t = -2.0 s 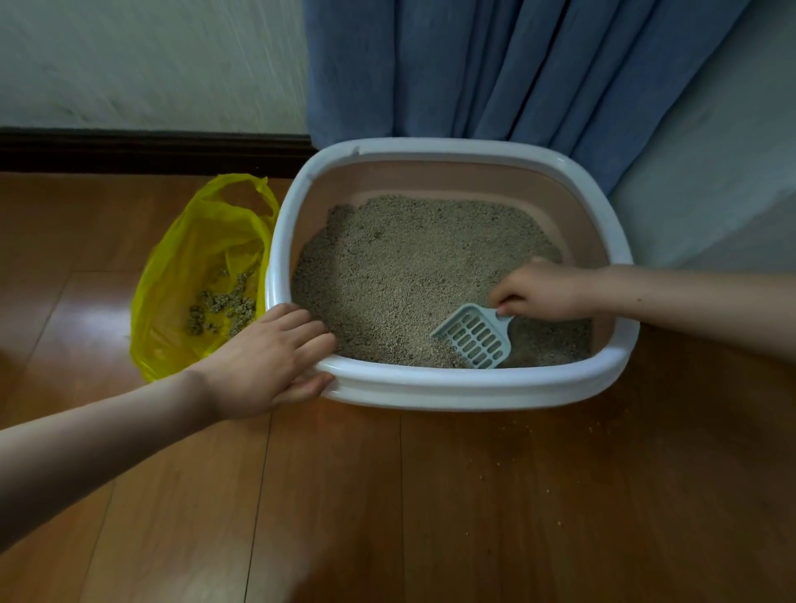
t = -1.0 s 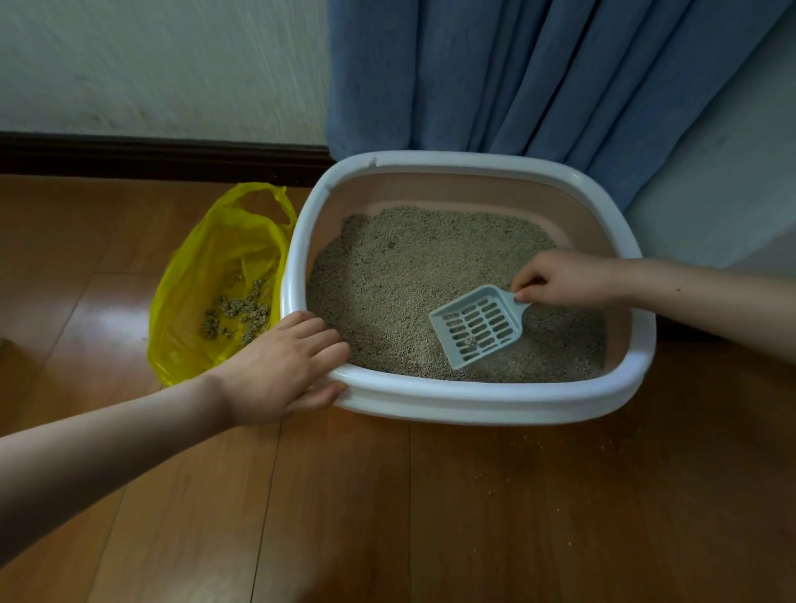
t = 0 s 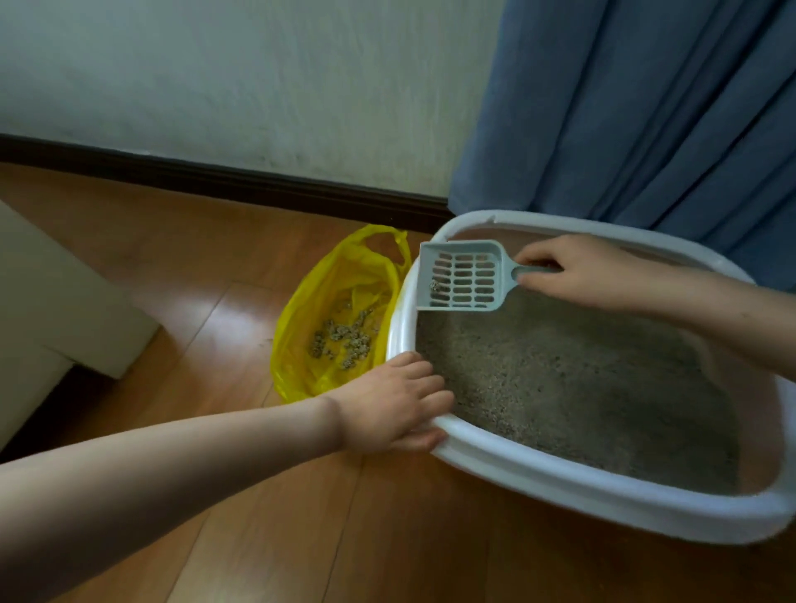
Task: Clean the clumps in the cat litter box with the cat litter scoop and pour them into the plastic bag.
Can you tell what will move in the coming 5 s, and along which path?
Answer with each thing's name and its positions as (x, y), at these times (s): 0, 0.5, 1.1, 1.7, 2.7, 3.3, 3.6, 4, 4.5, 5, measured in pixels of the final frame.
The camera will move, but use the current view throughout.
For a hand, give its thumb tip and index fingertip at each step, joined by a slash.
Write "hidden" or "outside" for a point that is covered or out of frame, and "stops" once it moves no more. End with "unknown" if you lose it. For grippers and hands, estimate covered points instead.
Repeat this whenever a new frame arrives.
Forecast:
light blue slotted litter scoop: (483, 275) (362, 270) (524, 258) (521, 296) (532, 297) (562, 306) (526, 305) (517, 300) (527, 327) (546, 333)
right hand: (513, 274)/(505, 283) (415, 267)/(396, 262) (548, 265)/(550, 284) (540, 300)/(527, 288) (548, 301)/(540, 296) (587, 295)/(590, 308) (548, 303)/(553, 324) (542, 311)/(538, 333) (561, 330)/(566, 357) (576, 333)/(582, 359)

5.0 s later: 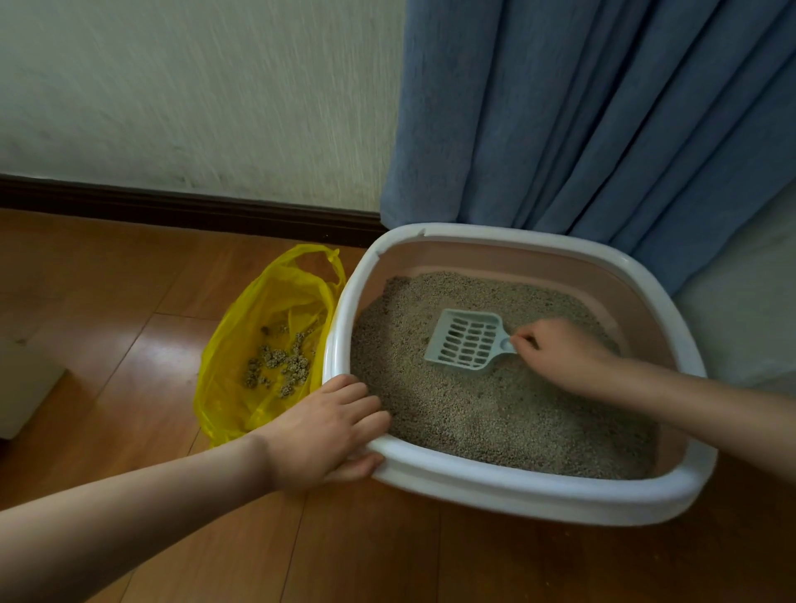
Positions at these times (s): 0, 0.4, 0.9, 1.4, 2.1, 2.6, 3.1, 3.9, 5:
light blue slotted litter scoop: (481, 342) (516, 338) (497, 286) (487, 306) (418, 343) (449, 335) (453, 350) (470, 324) (462, 348)
right hand: (508, 340)/(516, 365) (540, 312)/(562, 328) (516, 273)/(536, 293) (510, 280)/(531, 296) (440, 342)/(440, 358) (480, 339)/(490, 363) (486, 345)/(499, 370) (527, 349)/(522, 335) (500, 378)/(485, 369)

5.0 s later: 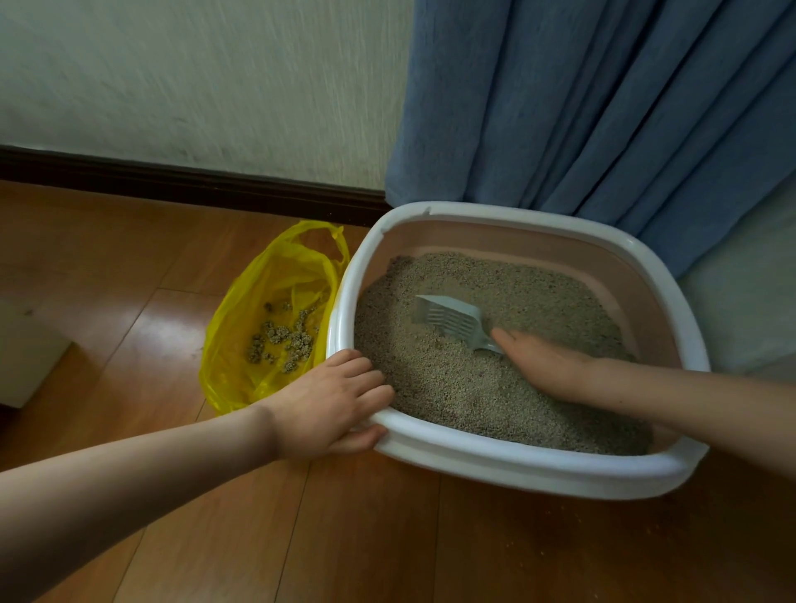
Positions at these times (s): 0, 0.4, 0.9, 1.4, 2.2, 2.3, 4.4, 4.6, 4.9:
light blue slotted litter scoop: (464, 327) (460, 330) (465, 320) (356, 259) (466, 265) (503, 318) hidden (548, 333) (509, 323)
right hand: (502, 357)/(487, 348) (496, 349)/(489, 361) (501, 340)/(497, 353) (399, 270)/(396, 285) (504, 253)/(506, 268) (513, 296)/(547, 304) unknown

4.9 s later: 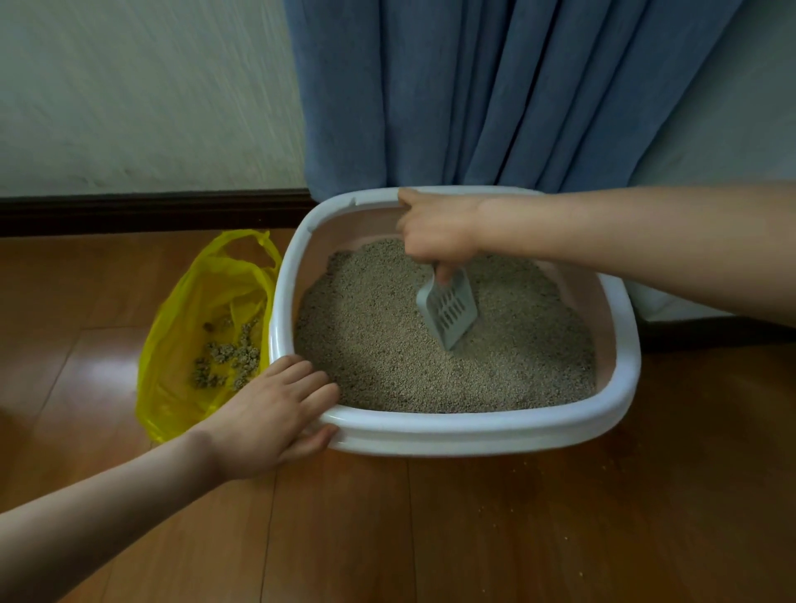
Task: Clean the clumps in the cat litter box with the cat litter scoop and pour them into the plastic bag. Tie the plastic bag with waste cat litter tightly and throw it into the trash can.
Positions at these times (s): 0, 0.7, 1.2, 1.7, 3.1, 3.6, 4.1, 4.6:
light blue slotted litter scoop: (446, 298) (428, 268) (518, 292) (544, 361) (547, 371) stops
yellow plastic bag: (206, 338) (206, 338) (206, 338) (206, 338) (206, 338) (215, 347) (228, 355) (186, 311)
left hand: (344, 416)/(323, 408) (343, 417)/(325, 406) (341, 418)/(325, 410) (340, 420)/(328, 410) (333, 404)/(318, 390) (211, 395)/(209, 366) (152, 464)/(184, 452) (103, 370)/(106, 342)
right hand: (448, 288)/(453, 267) (452, 249)/(457, 244) (540, 305)/(544, 300) (564, 362)/(578, 364) (433, 323)/(409, 291) (228, 259)/(215, 241) (238, 273)/(236, 259) (175, 219)/(172, 211)

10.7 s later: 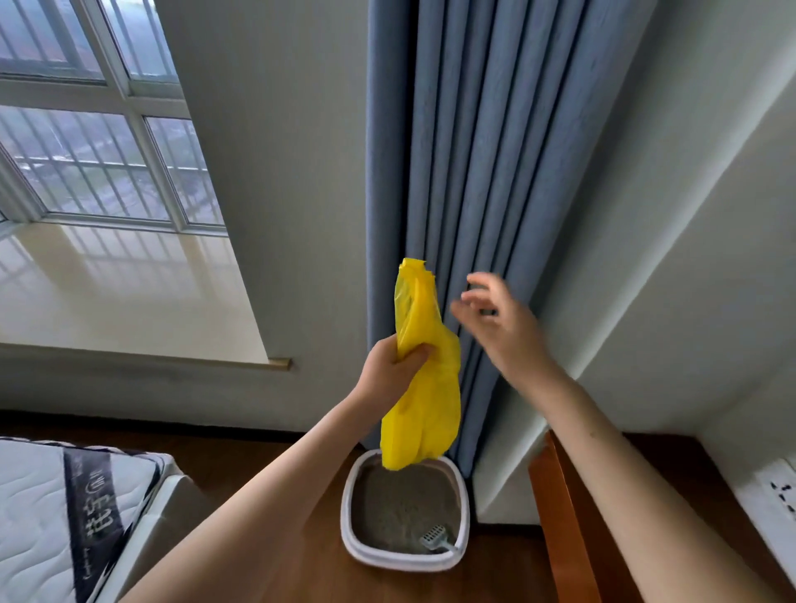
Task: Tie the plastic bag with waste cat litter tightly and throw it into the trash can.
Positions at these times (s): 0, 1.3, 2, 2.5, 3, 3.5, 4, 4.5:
yellow plastic bag: (422, 377) (445, 409) (428, 452) (415, 438) (417, 424) (412, 438) (402, 435) (408, 421)
left hand: (429, 344)/(431, 351) (412, 317)/(408, 338) (477, 345)/(464, 371) (412, 381)/(423, 390) (415, 370)/(421, 378) (399, 357)/(399, 372) (388, 350)/(396, 374) (393, 342)/(403, 354)
right hand: (449, 302)/(462, 280) (484, 343)/(488, 368) (440, 366)/(421, 370) (434, 378)/(426, 386) (421, 366)/(422, 386) (407, 386)/(407, 397) (418, 388)/(399, 352) (438, 349)/(421, 350)

